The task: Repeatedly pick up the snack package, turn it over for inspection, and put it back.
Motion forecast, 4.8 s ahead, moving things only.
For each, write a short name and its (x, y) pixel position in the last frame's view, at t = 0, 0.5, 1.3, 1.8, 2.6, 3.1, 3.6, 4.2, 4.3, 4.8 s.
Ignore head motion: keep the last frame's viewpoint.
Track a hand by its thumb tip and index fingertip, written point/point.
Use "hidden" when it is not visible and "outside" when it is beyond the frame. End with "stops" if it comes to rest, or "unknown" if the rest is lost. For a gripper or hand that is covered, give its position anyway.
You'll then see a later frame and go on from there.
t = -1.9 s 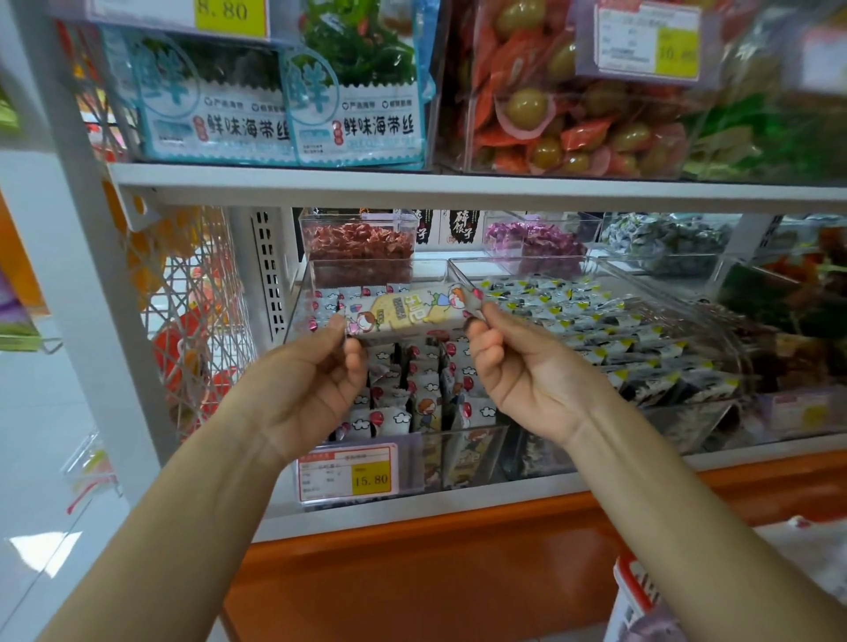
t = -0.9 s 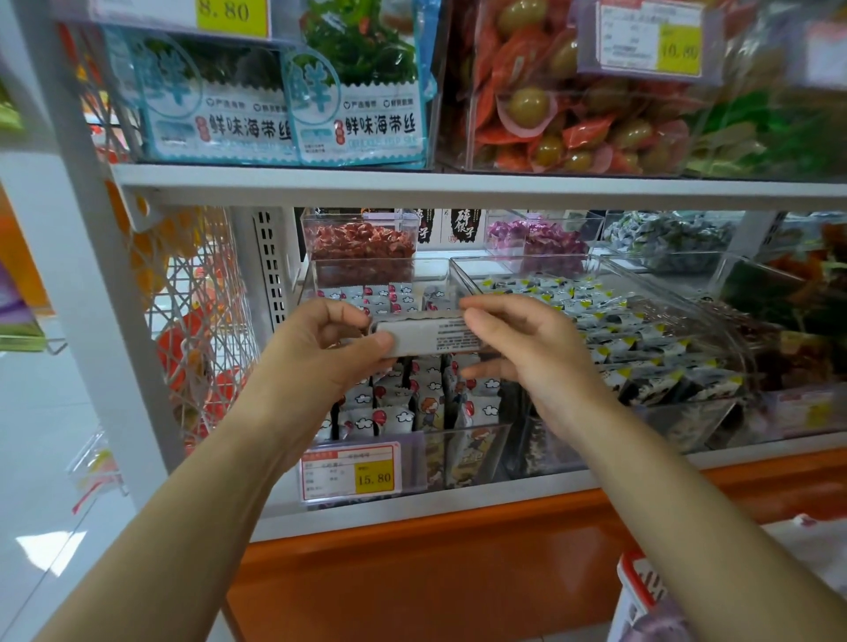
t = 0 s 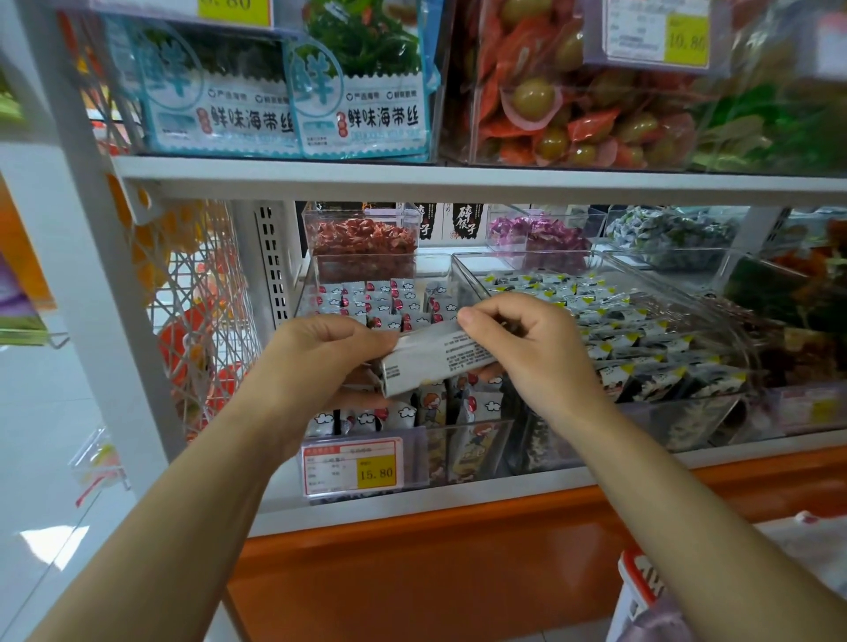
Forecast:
white cartoon-printed snack bar packet: (438, 353) (447, 321) (483, 302) (421, 326) hidden hidden hidden hidden hidden hidden
white cartoon-printed snack bar packet: hidden hidden hidden hidden hidden (424, 299) (455, 313) (428, 314) (432, 313) (448, 321)
left hand: (398, 342)/(402, 362) (398, 317)/(411, 326) (443, 378)/(428, 377) (438, 396)/(428, 376) (405, 356)/(395, 325) (385, 336)/(382, 304) (386, 313)/(406, 320) (361, 300)/(360, 319) (368, 304)/(370, 314) (395, 297)/(397, 314)
right hand: (462, 310)/(453, 328) (458, 331)/(452, 285) (485, 289)/(498, 273) (408, 335)/(413, 313) (421, 315)/(412, 314) (444, 269)/(448, 276) (504, 299)/(502, 305) (485, 337)/(479, 317) (490, 332)/(486, 315) (510, 328)/(503, 310)

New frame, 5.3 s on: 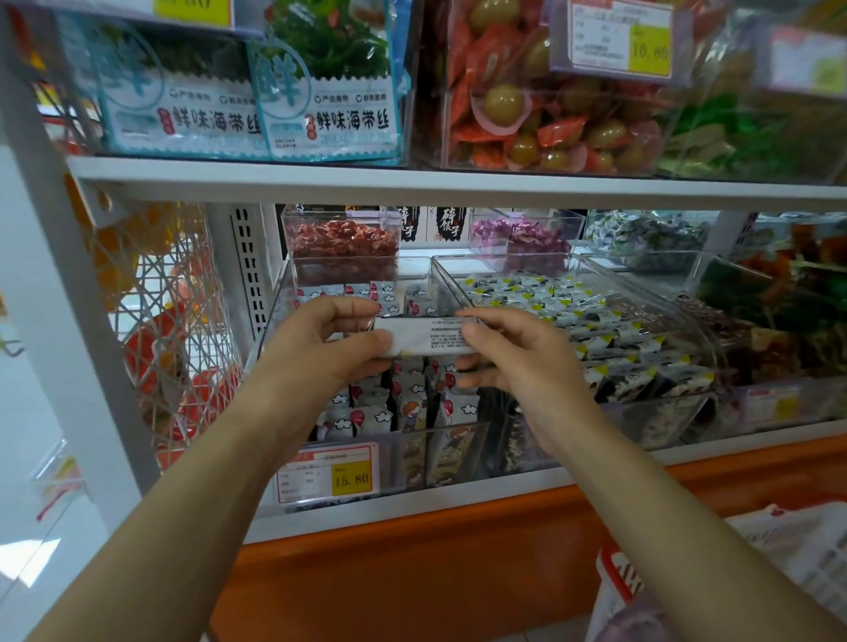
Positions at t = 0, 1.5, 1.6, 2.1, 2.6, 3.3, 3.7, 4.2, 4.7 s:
white cartoon-printed snack bar packet: (422, 335) (406, 354) (403, 344) (486, 292) (449, 280) (394, 312) (384, 336) hidden hidden
white cartoon-printed snack bar packet: hidden hidden hidden hidden hidden hidden hidden (381, 293) (394, 275)
left hand: (387, 332)/(381, 305) (370, 326)/(380, 344) (364, 320)/(373, 341) (413, 330)/(405, 332) (421, 357)/(408, 347) (414, 358)/(404, 334) (401, 365)/(374, 327) (389, 359)/(365, 325) (367, 332)/(355, 318)
right hand: (463, 328)/(455, 313) (438, 334)/(436, 333) (425, 359)/(426, 310) (489, 280)/(509, 271) (447, 272)/(459, 267) (382, 319)/(382, 286) (379, 324)/(385, 334) (394, 286)/(380, 291) (412, 237)/(409, 244)

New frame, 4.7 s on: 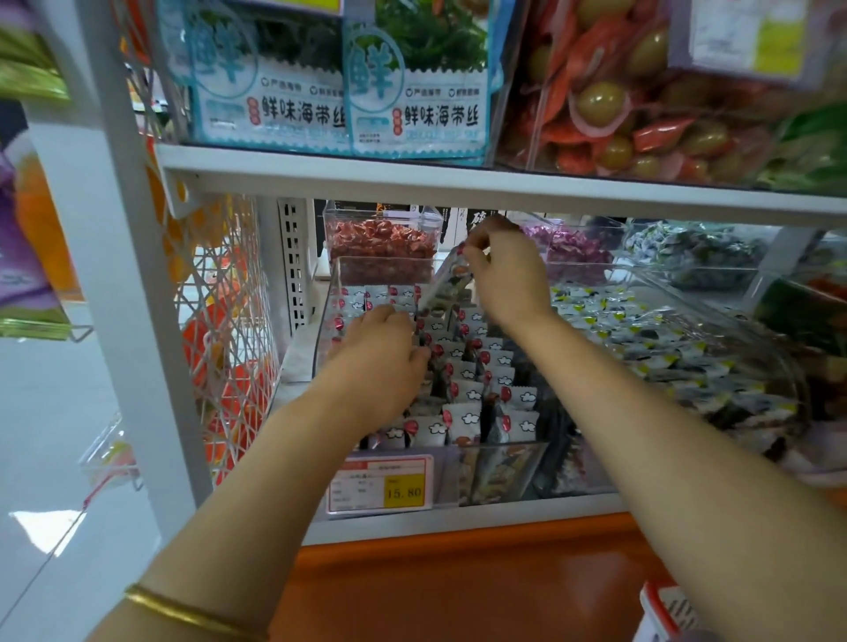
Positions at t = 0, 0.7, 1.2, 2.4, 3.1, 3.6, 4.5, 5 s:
white cartoon-printed snack bar packet: (447, 279) (467, 333) (459, 333) (477, 332) (493, 313) (482, 312) (483, 319) (474, 340)
left hand: (422, 338)/(407, 322) (412, 310)/(411, 333) (393, 321)/(400, 318) (443, 324)/(442, 289) (435, 320)/(428, 307) (420, 312)/(417, 305) (403, 300)/(400, 306) (408, 322)/(410, 314)
right hand: (470, 242)/(466, 248) (528, 324)/(515, 326) (536, 330)/(520, 325) (526, 329)/(523, 319) (529, 330)/(536, 293) (536, 316)/(531, 293) (563, 317)/(536, 320) (516, 334)/(510, 321)

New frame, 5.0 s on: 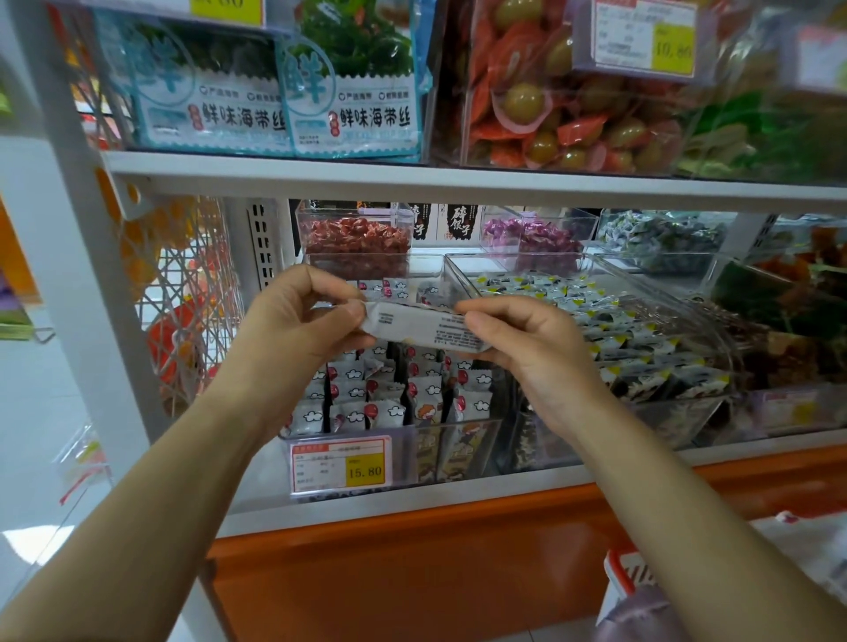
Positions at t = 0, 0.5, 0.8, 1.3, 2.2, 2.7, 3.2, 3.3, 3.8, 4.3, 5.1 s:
white cartoon-printed snack bar packet: (422, 326) (418, 346) (402, 341) (481, 277) (404, 297) hidden hidden hidden hidden hidden hidden
white cartoon-printed snack bar packet: hidden hidden hidden hidden hidden (397, 291) (420, 263) (424, 295) (441, 316) (422, 317) (427, 319)
left hand: (360, 311)/(360, 303) (384, 325)/(386, 335) (368, 315)/(369, 335) (404, 314)/(395, 328) (419, 338)/(407, 335) (404, 336)/(393, 313) (370, 307)/(371, 270) (383, 301)/(365, 258) (441, 325)/(448, 301) (445, 327)/(443, 293) (408, 293)/(380, 241)
right hand: (462, 318)/(456, 306) (450, 315)/(446, 330) (434, 332)/(428, 309) (492, 271)/(505, 262) (390, 302)/(395, 290) (403, 276)/(394, 277) (453, 240)/(455, 244) (466, 268)/(467, 272) (460, 327)/(458, 316) (462, 314)/(456, 322) (486, 323)/(481, 323)

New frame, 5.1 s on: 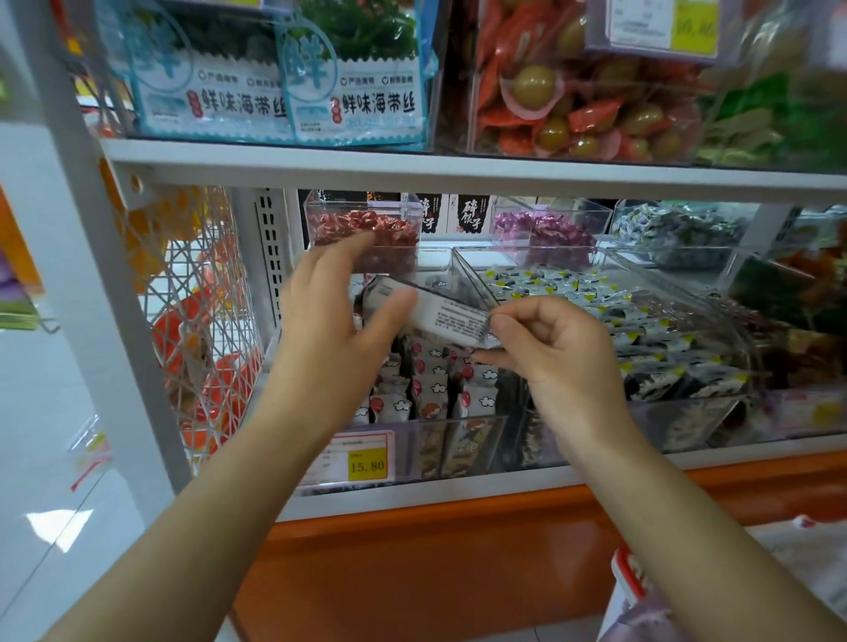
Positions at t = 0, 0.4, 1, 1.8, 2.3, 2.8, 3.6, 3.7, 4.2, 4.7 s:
white cartoon-printed snack bar packet: (431, 312) (451, 318) (460, 339) (458, 320) (431, 335) (442, 350) (443, 319) (462, 297) (427, 268) (414, 270)
left hand: (412, 286)/(384, 233) (396, 308)/(418, 301) (402, 347)/(418, 351) (398, 329)/(406, 307) (407, 324)/(421, 287) (415, 331)/(424, 327) (388, 287)/(402, 312) (384, 275)/(389, 290) (418, 310)/(410, 306) (413, 311)/(398, 327)
right hand: (492, 318)/(487, 317) (514, 310)/(505, 315) (515, 307)/(506, 302) (522, 311)/(516, 315) (467, 335)/(463, 302) (468, 315)/(460, 336) (461, 324)/(467, 291) (481, 295)/(490, 273) (435, 252)/(439, 238) (410, 259)/(416, 240)

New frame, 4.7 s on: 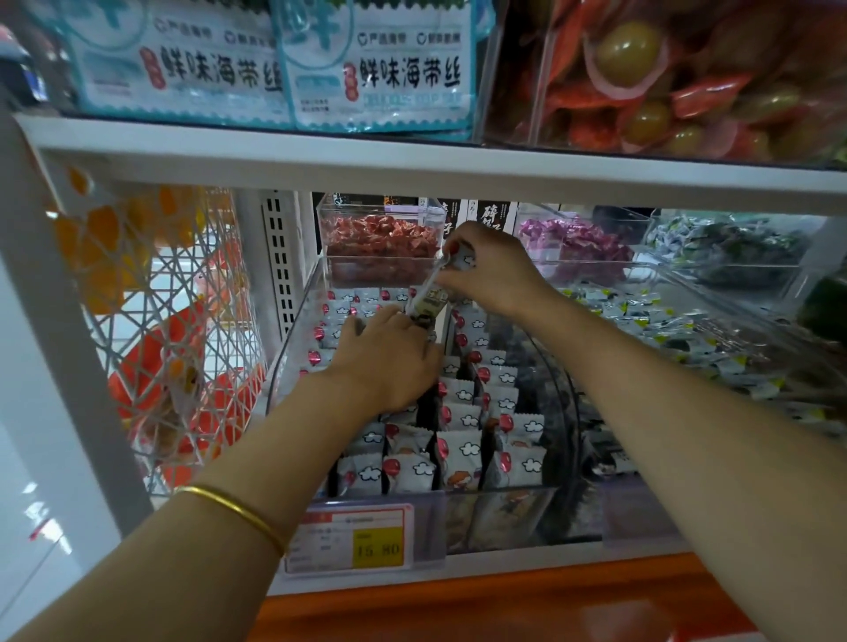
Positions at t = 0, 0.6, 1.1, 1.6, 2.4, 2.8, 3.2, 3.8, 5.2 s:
white cartoon-printed snack bar packet: (438, 287) (428, 310) hidden hidden hidden hidden hidden hidden hidden
white cartoon-printed snack bar packet: hidden hidden (420, 302) (465, 302) (478, 366) (474, 347) (480, 341) (489, 356) (484, 413)
left hand: (436, 337)/(417, 354) (429, 342)/(416, 356) (414, 350)/(396, 364) (394, 334)/(389, 296) (399, 364)/(405, 370) (394, 357)/(406, 339) (399, 367)/(397, 332) (436, 364)/(443, 326) (432, 382)/(446, 400)
right hand: (435, 276)/(442, 252) (439, 281)/(421, 283) (425, 291)/(426, 305) (510, 267)/(511, 280) (554, 351)/(547, 362) (557, 380)/(547, 347) (559, 369)/(560, 338) (552, 360)/(565, 360) (536, 359)/(529, 376)

